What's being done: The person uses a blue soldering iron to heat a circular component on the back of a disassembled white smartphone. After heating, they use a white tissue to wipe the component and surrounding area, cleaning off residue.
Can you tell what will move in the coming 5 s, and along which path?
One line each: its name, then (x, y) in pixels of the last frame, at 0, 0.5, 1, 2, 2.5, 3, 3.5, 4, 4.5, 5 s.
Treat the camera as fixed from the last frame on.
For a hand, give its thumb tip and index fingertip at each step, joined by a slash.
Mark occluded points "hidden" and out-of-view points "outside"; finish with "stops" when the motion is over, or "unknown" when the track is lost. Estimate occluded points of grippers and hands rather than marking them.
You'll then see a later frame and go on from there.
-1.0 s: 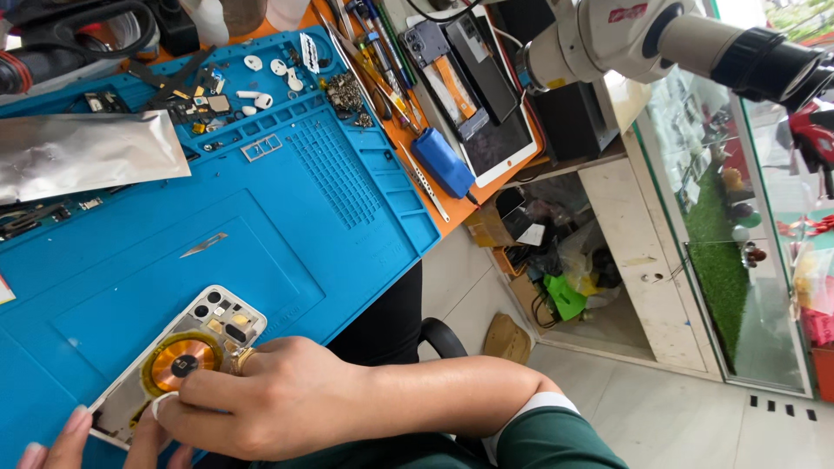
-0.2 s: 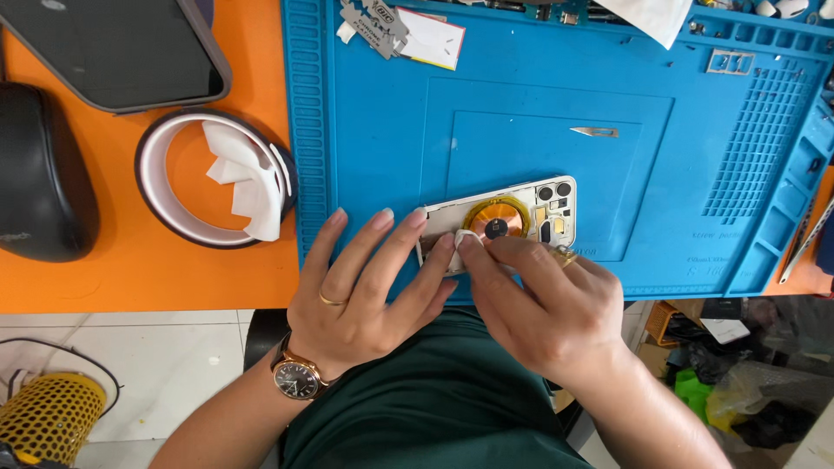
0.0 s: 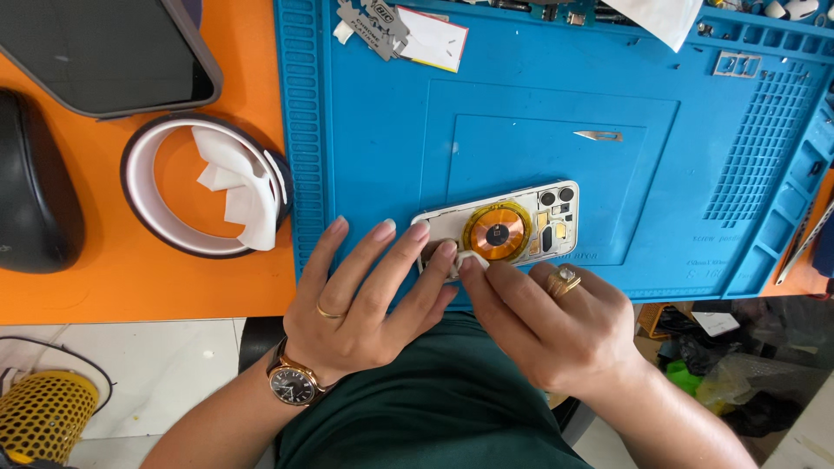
small wad of white tissue: (469, 261) (508, 280) (534, 298) (608, 265) (615, 371) outside outside (507, 322) (446, 301) (314, 350)
left hand: (460, 301)/(453, 252) (465, 298)/(463, 260) (468, 312)/(461, 261) (435, 299)/(440, 213) unknown
right hand: (486, 297)/(470, 275) (521, 307)/(509, 292) (542, 322)/(532, 307) (626, 295)/(605, 282) unknown

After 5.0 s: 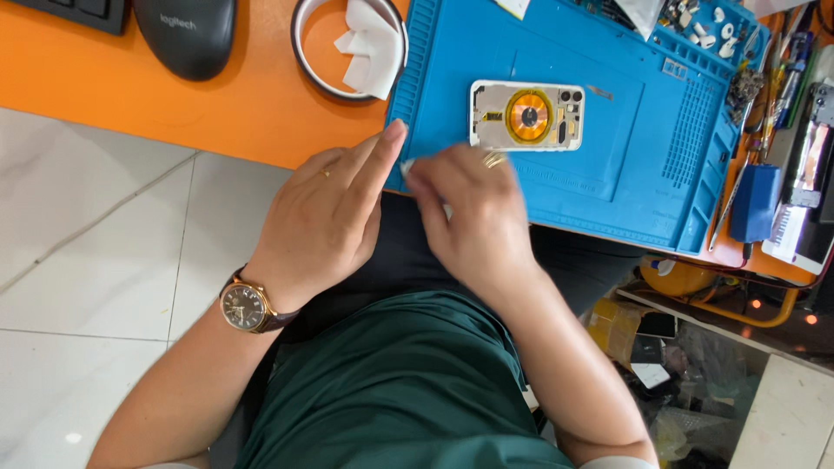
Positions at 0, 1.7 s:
small wad of white tissue: (409, 169) (482, 228)
left hand: (369, 187)/(396, 140) (470, 294)/(465, 285)
right hand: (418, 189)/(417, 190) (513, 228)/(501, 230)

